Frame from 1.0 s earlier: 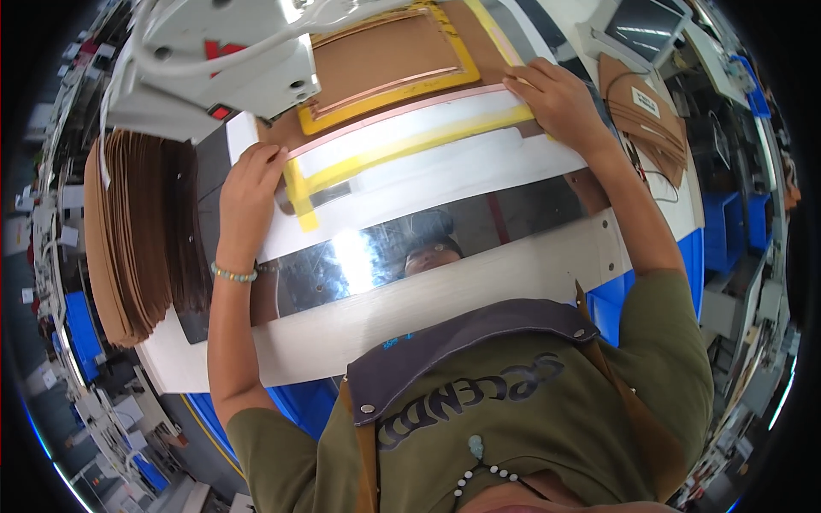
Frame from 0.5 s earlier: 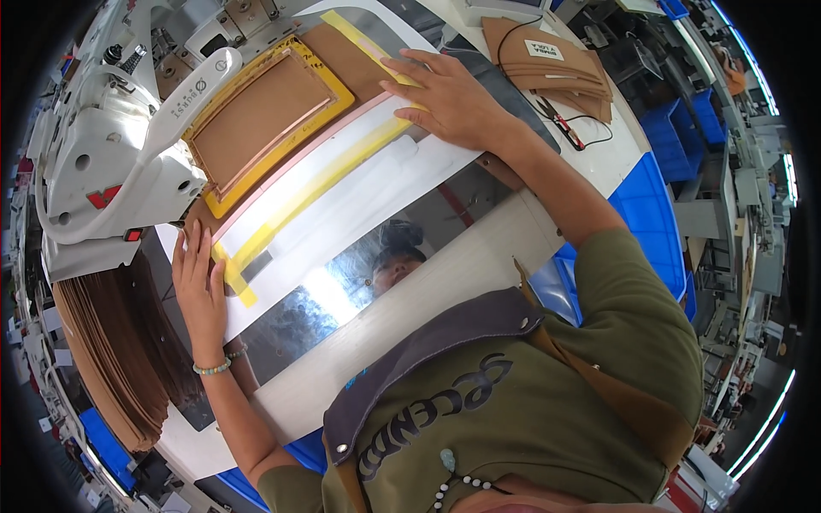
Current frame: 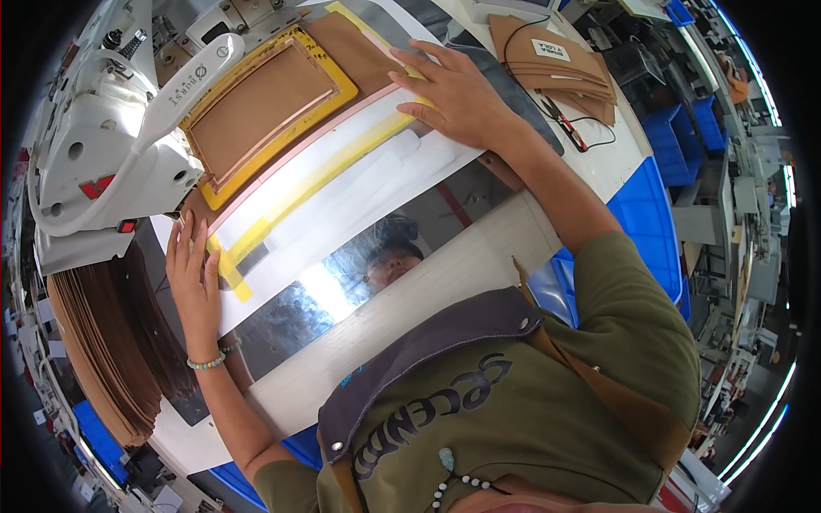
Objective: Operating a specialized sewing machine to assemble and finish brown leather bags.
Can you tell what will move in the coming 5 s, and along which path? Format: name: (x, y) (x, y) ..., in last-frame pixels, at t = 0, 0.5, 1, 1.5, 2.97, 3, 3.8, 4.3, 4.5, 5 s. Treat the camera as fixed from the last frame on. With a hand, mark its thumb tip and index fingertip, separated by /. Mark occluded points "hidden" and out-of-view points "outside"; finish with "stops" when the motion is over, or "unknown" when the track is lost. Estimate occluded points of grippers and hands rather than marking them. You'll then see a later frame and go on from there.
brown leather pocket piece with white label: (550, 54) (550, 54) (541, 53) (627, 72) (272, 109) (272, 108) (270, 106) (269, 103) (265, 108) (273, 137)
left hand: (210, 252)/(202, 221) (207, 257)/(200, 226) (206, 258)/(199, 227) (211, 256)/(200, 226) (199, 172)/(205, 146) (198, 171)/(204, 144) (197, 173)/(202, 145) (192, 170)/(188, 142) (196, 170)/(191, 141) (180, 214)/(176, 201)
right hand: (404, 107)/(397, 76) (405, 108)/(396, 78) (527, 31)/(526, 18) (632, 56)/(639, 55) (246, 161)/(224, 177) (245, 162)/(223, 177) (246, 164)/(228, 183) (241, 159)/(227, 175) (229, 140)/(216, 143) (240, 157)/(225, 163)

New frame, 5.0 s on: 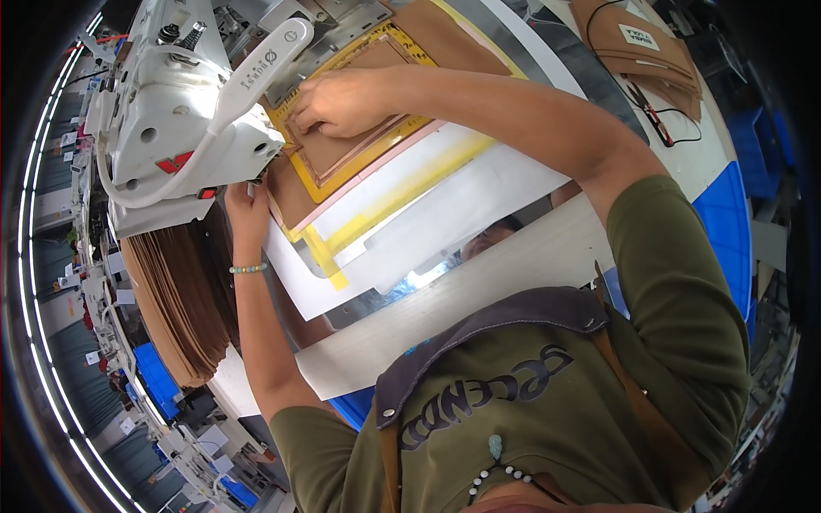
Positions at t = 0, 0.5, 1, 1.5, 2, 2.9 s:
brown leather pocket piece with white label: (355, 109) (368, 140) (377, 136) (379, 138) (373, 140) (323, 176)
left hand: (262, 179)/(259, 166) (277, 227)/(278, 210) (329, 200)/(329, 169) (349, 187)/(338, 149) (354, 180)/(341, 147) (352, 185)/(341, 154)
right hand: (322, 127)/(308, 132) (339, 151)/(321, 154) (434, 96)/(411, 79) (438, 93)/(406, 79) (434, 98)/(409, 83) (372, 143)/(359, 127)

